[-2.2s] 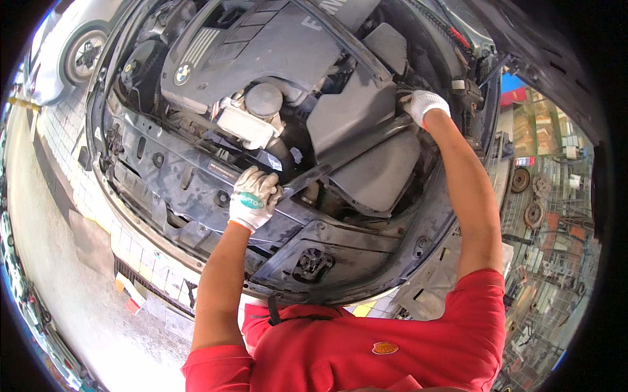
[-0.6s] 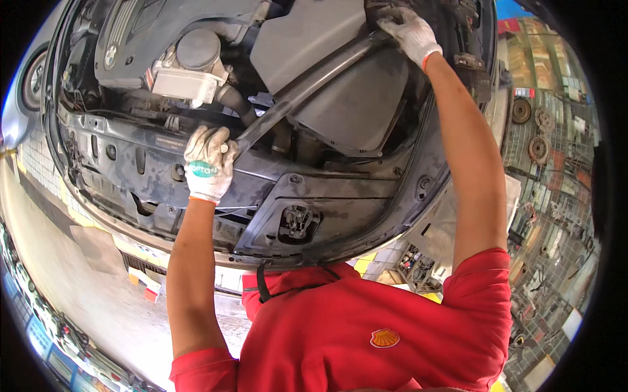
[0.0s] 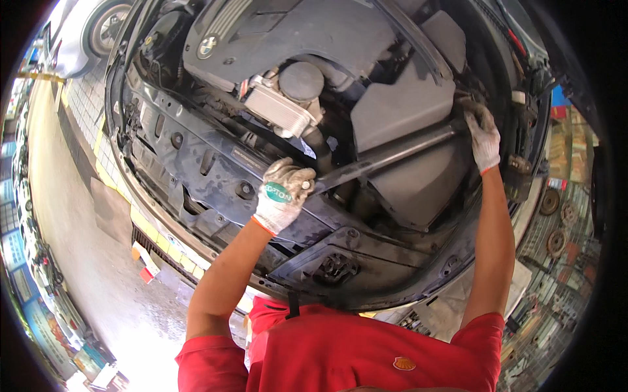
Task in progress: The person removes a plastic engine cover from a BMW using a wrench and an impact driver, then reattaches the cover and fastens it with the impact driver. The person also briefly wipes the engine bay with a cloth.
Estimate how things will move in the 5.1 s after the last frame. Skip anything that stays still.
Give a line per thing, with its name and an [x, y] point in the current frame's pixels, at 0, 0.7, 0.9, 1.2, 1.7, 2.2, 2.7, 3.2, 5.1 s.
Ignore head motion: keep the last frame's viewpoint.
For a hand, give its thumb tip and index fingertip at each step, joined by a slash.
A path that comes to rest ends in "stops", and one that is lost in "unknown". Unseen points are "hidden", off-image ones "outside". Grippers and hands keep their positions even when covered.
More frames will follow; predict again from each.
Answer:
black metal strut brace bar: [388, 155] [403, 174] [405, 169] [413, 163] [412, 168] [408, 166] [404, 171] [406, 233] [485, 380]
small metal socket: [306, 184] [314, 206] [305, 204] [295, 205] [301, 208] [300, 201] [301, 205] [271, 241] hidden
left hand: [312, 184]/[311, 175] [324, 206]/[328, 201] [318, 201]/[324, 199] [314, 203]/[313, 191] [318, 203]/[319, 197] [317, 202]/[318, 195] [318, 204]/[319, 196] [291, 244]/[293, 233] [452, 357]/[459, 344]
right hand: [470, 116]/[468, 105] [464, 114]/[467, 107] [465, 117]/[463, 108] [466, 117]/[462, 107] [463, 116]/[461, 106] [466, 117]/[462, 110] [463, 114]/[465, 108] [505, 155]/[507, 139] [463, 372]/[463, 367]

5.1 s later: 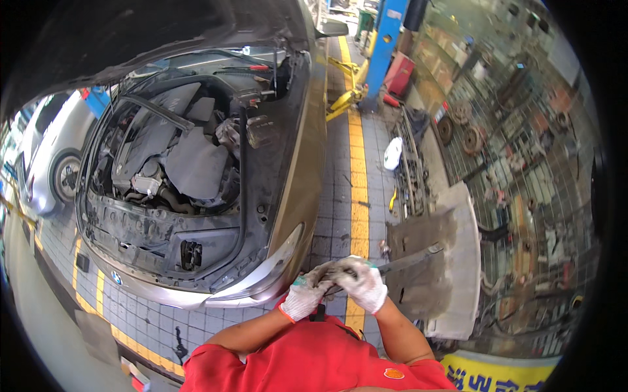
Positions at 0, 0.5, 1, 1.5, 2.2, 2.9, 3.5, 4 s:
black metal strut brace bar: [400, 263] [281, 162] [232, 104] [236, 70] [223, 81] [223, 81] [223, 81] hidden
left hand: [331, 279]/[333, 264] [277, 221]/[279, 214] [269, 174]/[253, 171] [240, 187]/[237, 192] [241, 189]/[237, 194] [256, 213]/[242, 213] [313, 380]/[316, 379] [251, 390]/[257, 387]
right hand: [339, 276]/[337, 272] [327, 204]/[322, 200] [263, 137]/[261, 143] [241, 76]/[247, 80] [242, 71]/[245, 72] [272, 161]/[266, 162] [206, 226]/[203, 207] [182, 224]/[189, 209]

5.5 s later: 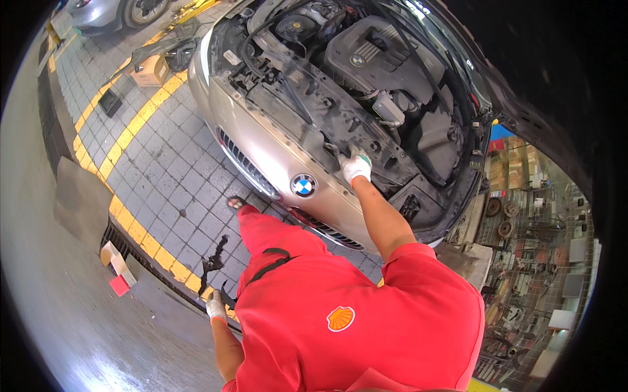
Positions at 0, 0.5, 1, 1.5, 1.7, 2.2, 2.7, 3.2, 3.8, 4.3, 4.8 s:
left hand: [216, 290]/[219, 291] [160, 271]/[162, 273] [122, 231]/[126, 237] [84, 184]/[86, 186] [80, 185]/[82, 189] [82, 197]/[83, 199] [46, 135]/[47, 140] [96, 80]/[99, 83] [133, 49]/[133, 54] [159, 24]/[158, 29] [169, 14]/[166, 19]
right hand: [342, 153]/[353, 144] [167, 127]/[166, 124] [150, 133]/[156, 135] [171, 155]/[177, 161] [162, 136]/[165, 139] [95, 76]/[99, 77] [107, 76]/[111, 80] [128, 108]/[127, 112] [156, 83]/[154, 89] [192, 25]/[193, 32] [226, 1]/[225, 7]

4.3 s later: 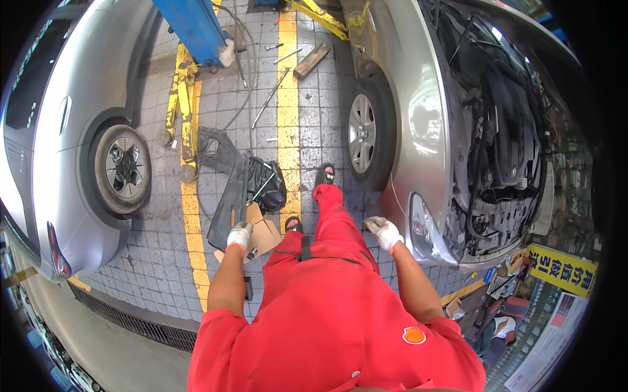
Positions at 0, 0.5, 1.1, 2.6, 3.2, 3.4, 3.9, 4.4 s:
long chrome socket extension bar: [287, 56] [287, 56] [287, 56] [308, 76] [295, 51] [277, 57] hidden hidden
left hand: [250, 225]/[248, 226] [247, 204]/[245, 209] [268, 96]/[265, 102] [306, 70]/[308, 75] [284, 50]/[286, 58] [269, 59]/[262, 63] [306, 145]/[309, 157] [326, 260]/[327, 261]
right hand: [368, 224]/[366, 224] [345, 142]/[340, 146] [333, 69]/[330, 74] [298, 67]/[299, 70] [298, 25]/[301, 29] [299, 32]/[303, 36] [338, 44]/[337, 45] [278, 125]/[278, 124]

